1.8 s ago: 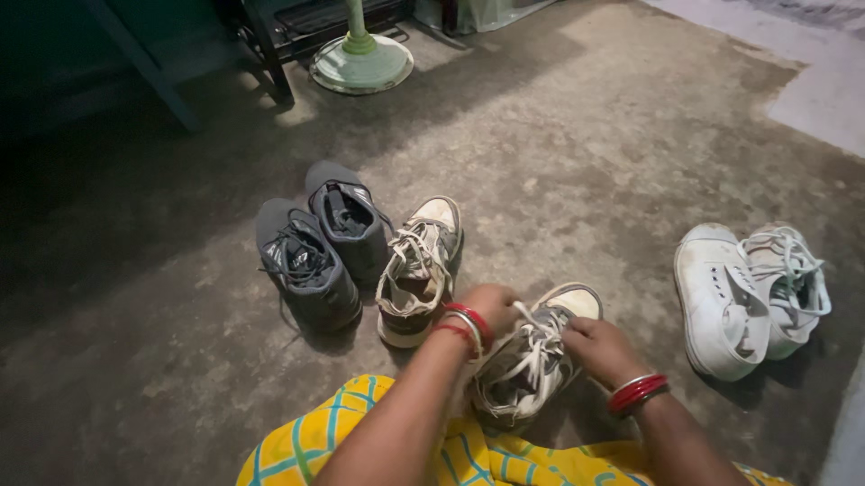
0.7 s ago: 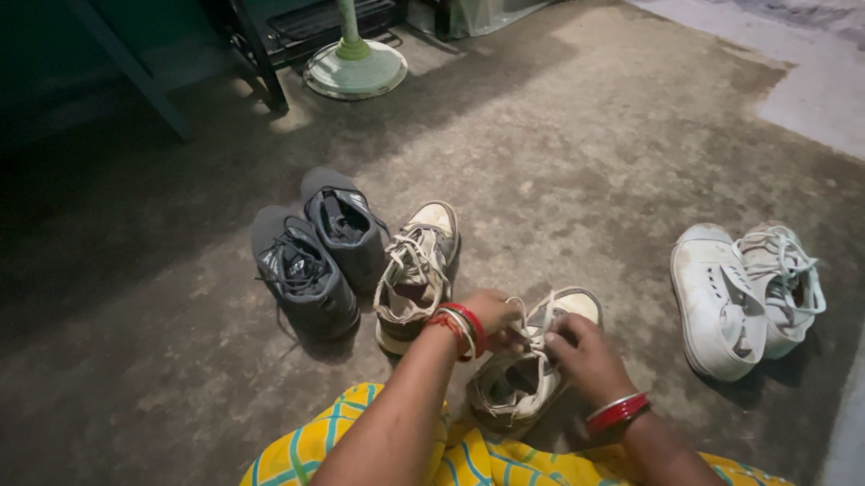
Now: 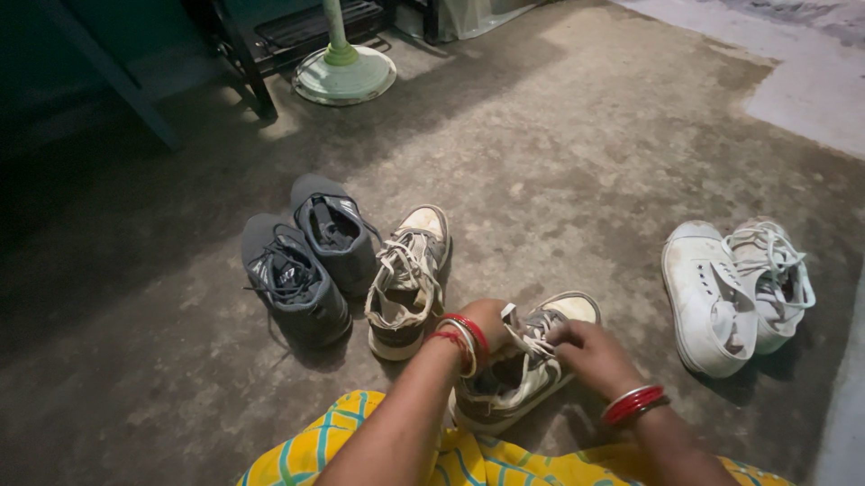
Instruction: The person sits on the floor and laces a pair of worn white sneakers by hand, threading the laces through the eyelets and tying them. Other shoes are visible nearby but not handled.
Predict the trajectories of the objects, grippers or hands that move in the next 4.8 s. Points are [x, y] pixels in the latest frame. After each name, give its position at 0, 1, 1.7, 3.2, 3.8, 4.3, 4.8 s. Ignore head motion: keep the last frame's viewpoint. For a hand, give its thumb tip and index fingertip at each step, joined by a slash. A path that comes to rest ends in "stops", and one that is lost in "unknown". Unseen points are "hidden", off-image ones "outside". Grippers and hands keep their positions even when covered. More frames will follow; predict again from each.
worn white and grey sneaker: [526, 362] [529, 361] [531, 359] [514, 173] [524, 182] stops
worn white and grey sneaker: [408, 279] [408, 279] [408, 279] [408, 279] [411, 287] [536, 342] [540, 316]
left hand: [527, 337]/[524, 338] [521, 350]/[510, 336] [505, 332]/[502, 321] [512, 254]/[472, 225] [459, 225]/[431, 204] [539, 344]/[537, 305] [533, 273]/[528, 267]
right hand: [557, 348]/[551, 340] [539, 351]/[538, 341] [549, 349]/[542, 340] [541, 205]/[549, 202] [443, 280]/[441, 274] [565, 339]/[546, 316] [566, 324]/[560, 298]

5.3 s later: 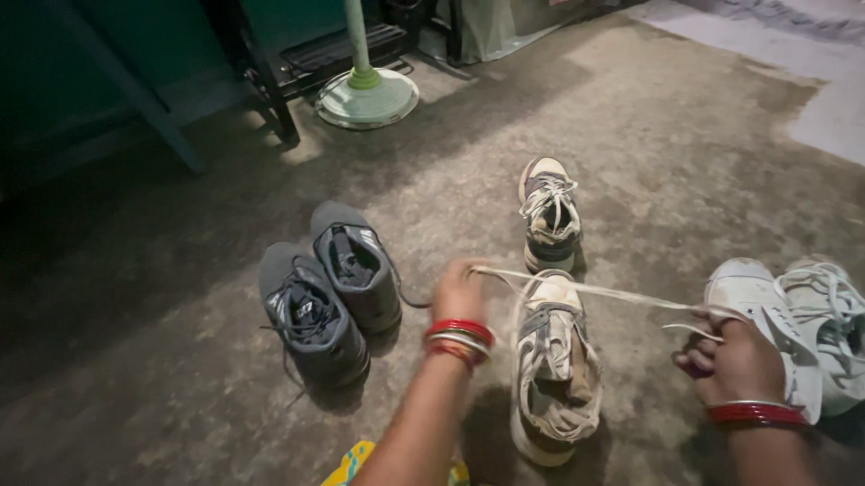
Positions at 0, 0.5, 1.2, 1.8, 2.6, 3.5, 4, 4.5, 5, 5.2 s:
worn white and grey sneaker: [556, 367] [549, 353] [548, 354] [549, 355] [547, 356] [530, 349] [553, 370] [555, 373] [557, 380] [560, 383]
left hand: [483, 272]/[480, 265] [519, 289]/[505, 247] [595, 326]/[574, 330] [577, 312]/[563, 334] [527, 291]/[525, 297] [553, 325]/[521, 308] [579, 351]/[568, 332] [577, 358]/[569, 332] [600, 372]/[582, 355] [600, 386]/[595, 367]
right hand: [718, 319]/[699, 311] [637, 310]/[631, 309] [607, 319]/[601, 307] [595, 328]/[614, 291] [622, 310]/[625, 320] [576, 325]/[565, 328] [599, 321]/[593, 324] [598, 342]/[604, 338] [599, 360]/[604, 355] [602, 373]/[605, 366]

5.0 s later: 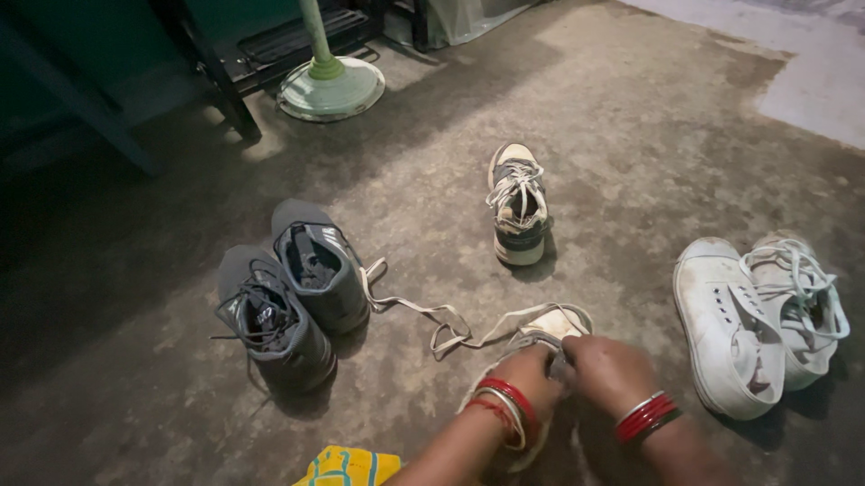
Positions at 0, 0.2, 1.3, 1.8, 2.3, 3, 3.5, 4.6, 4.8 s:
worn white and grey sneaker: [532, 382] [535, 385] [536, 393] [540, 399] [541, 398] [541, 400] [545, 399] [535, 398] [534, 397]
left hand: [566, 380]/[549, 361] [566, 394]/[562, 372] [563, 387]/[572, 371] [561, 390]/[576, 369] [561, 390]/[573, 374] [572, 412]/[584, 395] [580, 412]/[581, 394] [554, 376]/[558, 371] [571, 384]/[567, 374]
right hand: [565, 365]/[571, 359] [570, 378]/[574, 370] [579, 369]/[586, 367] [581, 370]/[589, 362] [586, 372]/[593, 362] [582, 377]/[586, 376] [584, 373]/[590, 381] stops

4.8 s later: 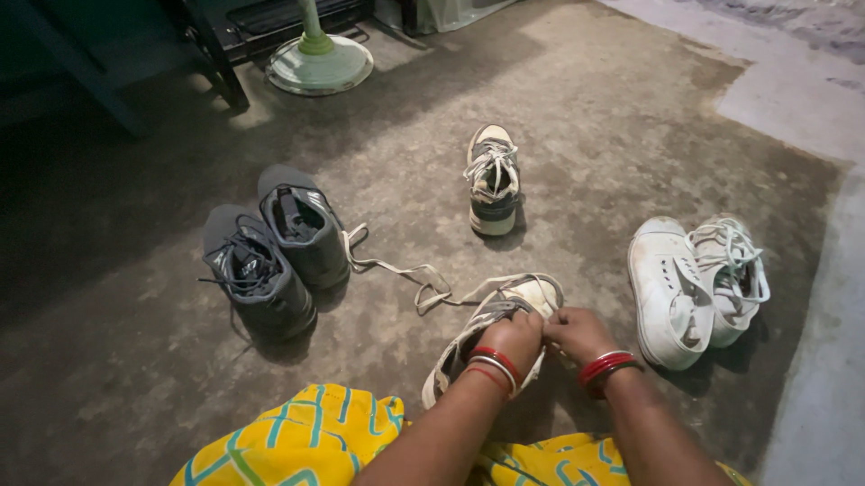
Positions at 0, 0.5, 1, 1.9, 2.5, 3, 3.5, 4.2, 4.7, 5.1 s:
left hand: [531, 335]/[528, 326] [533, 343]/[531, 334] [434, 272]/[430, 278] [486, 265]/[486, 269] [494, 317]/[478, 307] [480, 316]/[478, 310] [474, 312]/[477, 308] [485, 313]/[486, 312] stops
right hand: [544, 328]/[550, 337] [540, 330]/[556, 318] [536, 327]/[553, 314] [532, 312]/[536, 287] [701, 267]/[705, 258] [533, 298]/[535, 304] [506, 320]/[510, 325] [497, 314]/[503, 317] [490, 317]/[495, 319] [492, 316]/[492, 315]

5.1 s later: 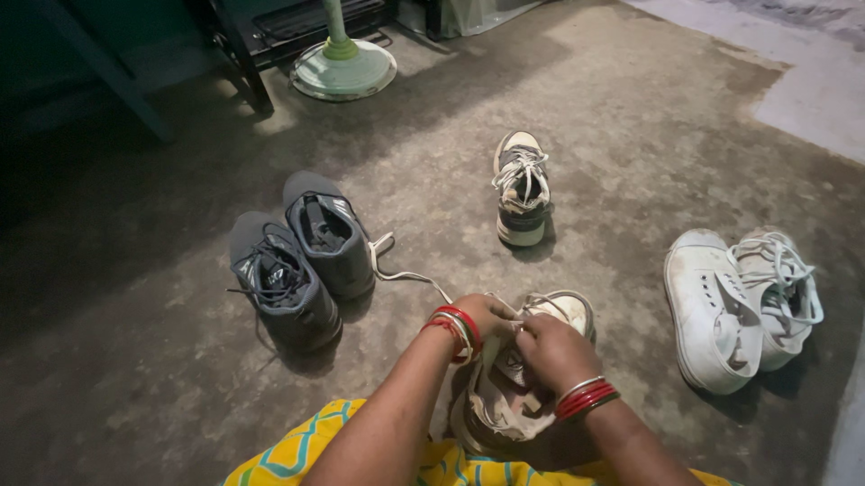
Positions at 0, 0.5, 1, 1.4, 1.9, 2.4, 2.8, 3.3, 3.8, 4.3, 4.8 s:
left hand: [515, 330]/[516, 324] [514, 329]/[513, 323] [514, 329]/[512, 325] [514, 329]/[513, 324] [495, 316]/[499, 307] [510, 323]/[515, 316] [513, 381]/[530, 350] [523, 339]/[520, 331] [518, 333]/[517, 328] [522, 335]/[523, 331] [521, 342]/[531, 326]
right hand: [524, 332]/[524, 330] [521, 331]/[520, 327] [523, 327]/[525, 328] [527, 327]/[528, 327] [571, 310]/[562, 321] [553, 312]/[551, 309] [573, 311]/[566, 317] [544, 339]/[545, 338] [537, 332]/[538, 336] stops

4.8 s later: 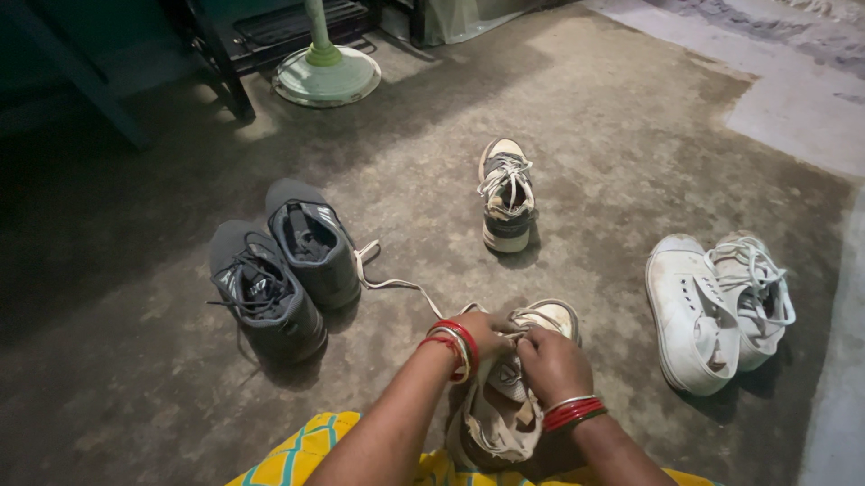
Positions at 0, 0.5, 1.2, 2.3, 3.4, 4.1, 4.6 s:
left hand: [509, 348]/[519, 332] [510, 347]/[518, 332] [509, 349]/[518, 333] [526, 405]/[510, 357] [548, 439]/[525, 378] [512, 350]/[498, 339] [508, 346]/[503, 335]
right hand: [522, 339]/[525, 343] [521, 339]/[523, 341] [521, 340]/[522, 345] [518, 350]/[518, 346] [518, 356]/[512, 356] [524, 349]/[523, 351] [527, 349]/[527, 338]

